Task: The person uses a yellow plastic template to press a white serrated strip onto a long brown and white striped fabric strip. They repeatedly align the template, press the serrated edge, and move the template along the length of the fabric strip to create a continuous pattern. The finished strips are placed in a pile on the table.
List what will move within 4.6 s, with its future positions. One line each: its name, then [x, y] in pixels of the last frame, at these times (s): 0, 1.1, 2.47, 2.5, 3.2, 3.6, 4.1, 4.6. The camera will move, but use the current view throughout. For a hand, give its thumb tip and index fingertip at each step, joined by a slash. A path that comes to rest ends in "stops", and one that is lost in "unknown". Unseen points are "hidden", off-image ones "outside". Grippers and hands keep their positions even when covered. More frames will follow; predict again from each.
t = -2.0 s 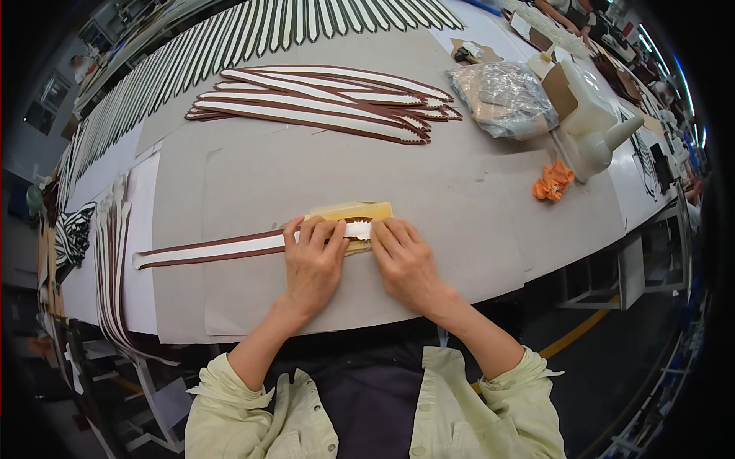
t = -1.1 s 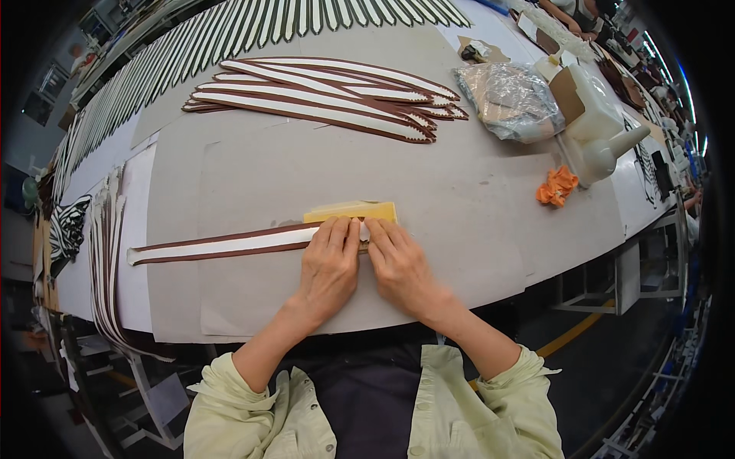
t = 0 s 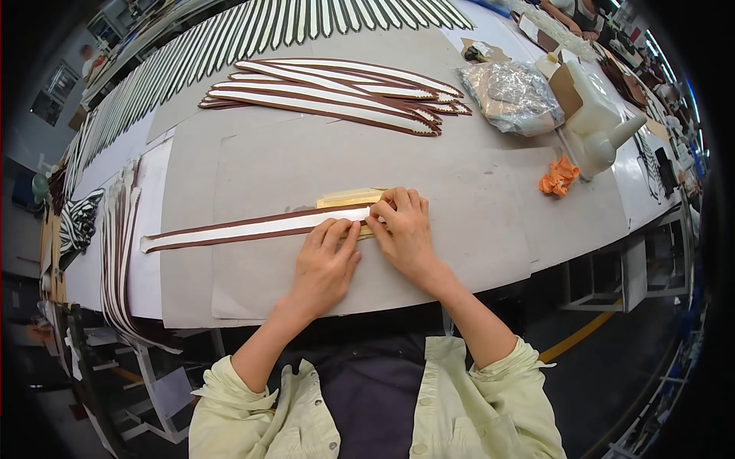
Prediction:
brown and white strap: [261, 228] [267, 228] [273, 225] [273, 225] [276, 226] [275, 227] [271, 226] [267, 227]
left hand: [352, 253]/[356, 224] [369, 253]/[368, 221] [379, 253]/[379, 222] [380, 254]/[378, 223] [382, 245]/[385, 217] [383, 246]/[386, 219] [385, 241]/[391, 212] [376, 247]/[384, 218]
right hand: [371, 220]/[376, 217] [382, 218]/[388, 217] [391, 215]/[395, 212] [391, 214]/[394, 211] [412, 226]/[403, 213] [404, 241]/[396, 217] [410, 242]/[402, 212] [409, 241]/[401, 210]

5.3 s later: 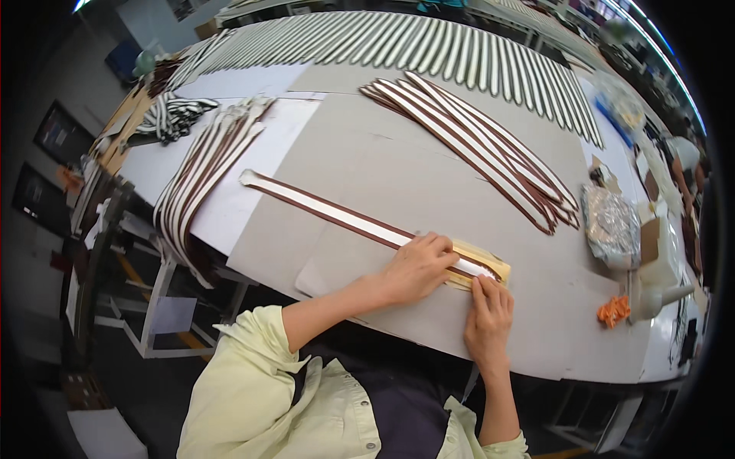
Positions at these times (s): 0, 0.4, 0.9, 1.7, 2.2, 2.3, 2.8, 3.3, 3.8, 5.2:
brown and white strap: [370, 227] [421, 175] [321, 174] [396, 242] [406, 242] [408, 243] [403, 243] [390, 249] [391, 253] [398, 241]
left hand: [442, 274]/[450, 256] [478, 187]/[473, 172] [190, 98]/[187, 96] [458, 262]/[458, 255] [461, 262]/[460, 257] [460, 263]/[459, 256] [445, 278]/[458, 252] [447, 275]/[460, 251] [445, 275]/[464, 253] [435, 274]/[450, 258]
right hand: [476, 306]/[477, 280] [485, 307]/[494, 284] [454, 271]/[450, 261] [482, 309]/[488, 290] [467, 310]/[481, 285] [467, 310]/[482, 285] [471, 306]/[484, 284] [474, 307]/[488, 283] stops

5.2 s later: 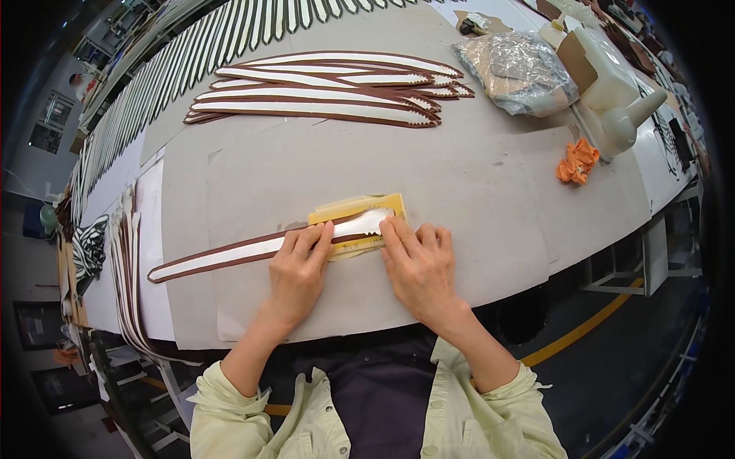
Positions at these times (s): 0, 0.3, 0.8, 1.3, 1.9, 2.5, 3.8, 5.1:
left hand: [332, 249]/[333, 226] [349, 241]/[343, 213] [371, 216]/[377, 202] [366, 219]/[378, 208] [360, 234]/[372, 212] [353, 240]/[366, 212] [353, 244]/[368, 214] [350, 262]/[364, 232]
right hand: [396, 255]/[391, 225] [393, 255]/[389, 228] [392, 240]/[388, 224] [395, 247]/[390, 225] [392, 253]/[387, 229] [390, 251]/[384, 230] [387, 247]/[381, 231] [377, 226]/[381, 222]

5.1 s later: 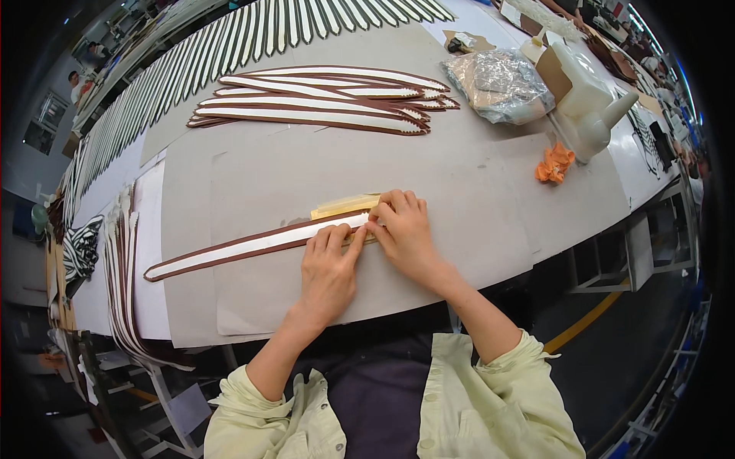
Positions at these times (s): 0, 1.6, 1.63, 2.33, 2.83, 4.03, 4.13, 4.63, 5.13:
left hand: [347, 257]/[361, 228] [353, 253]/[377, 222] [353, 253]/[376, 222] [355, 254]/[375, 222] [360, 250]/[378, 220] [361, 242]/[371, 213] [362, 240]/[371, 211] [323, 252]/[338, 225] [344, 248]/[343, 221]
right hand: [372, 223]/[376, 220] [397, 226]/[392, 211] [405, 232]/[397, 215] [391, 241]/[387, 222] [395, 241]/[388, 220] [388, 247]/[382, 224] [391, 247]/[387, 220] [400, 247]/[391, 219] [390, 249]/[375, 226]

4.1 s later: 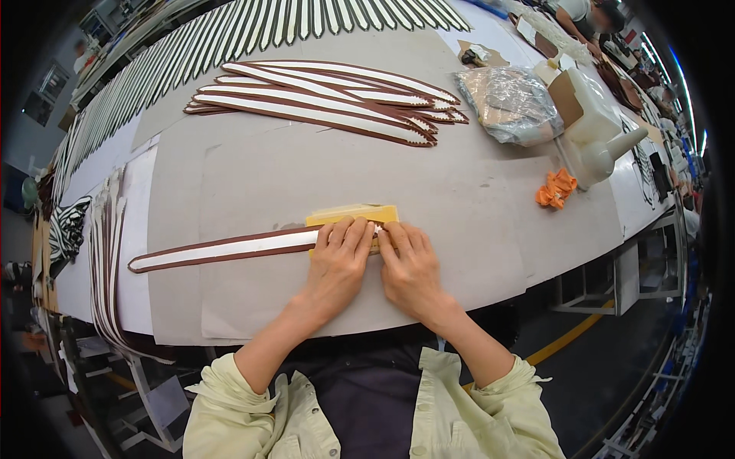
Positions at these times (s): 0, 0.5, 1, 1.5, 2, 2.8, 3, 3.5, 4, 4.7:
brown and white strap: [253, 246] [256, 242] [252, 237] [247, 229] [272, 110] [306, 111] stops
brown and white strap: hidden hidden hidden hidden hidden [110, 301] [179, 344] [199, 352] [257, 234] [271, 239]
left hand: [357, 250]/[369, 222] [316, 259]/[333, 233] [337, 257]/[339, 229] [316, 242]/[313, 226] [151, 162]/[134, 130] [118, 280]/[110, 273] [194, 329]/[180, 313] [124, 367]/[104, 350] [354, 220]/[351, 206] [345, 229]/[341, 218]
right hand: [386, 260]/[384, 232] [395, 260]/[388, 231] [384, 261]/[372, 237] [371, 229]/[372, 222] [392, 134]/[387, 125] [404, 263]/[398, 253] [306, 359]/[294, 336] [318, 296]/[307, 283] [346, 243]/[341, 230] [373, 273]/[374, 241]

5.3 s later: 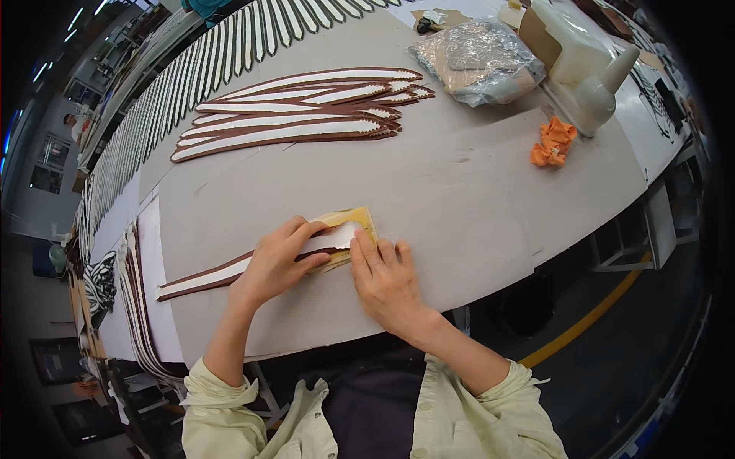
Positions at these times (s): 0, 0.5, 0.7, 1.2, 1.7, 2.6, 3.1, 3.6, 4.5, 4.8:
left hand: [325, 257]/[324, 226] [311, 248]/[320, 227] [304, 263]/[309, 242] [344, 230]/[351, 215] [332, 238]/[350, 221] [328, 256]/[340, 227] [312, 263]/[321, 232] [321, 283]/[336, 248] [333, 279]/[345, 243] [339, 277]/[347, 242]
right hand: [362, 271]/[358, 239] [366, 267]/[359, 238] [368, 263]/[359, 235] [364, 253]/[360, 236] [370, 259]/[362, 238] [364, 263]/[355, 242] [365, 259]/[359, 242] [356, 243]/[355, 238] [352, 230]/[354, 225] [351, 230]/[356, 227]

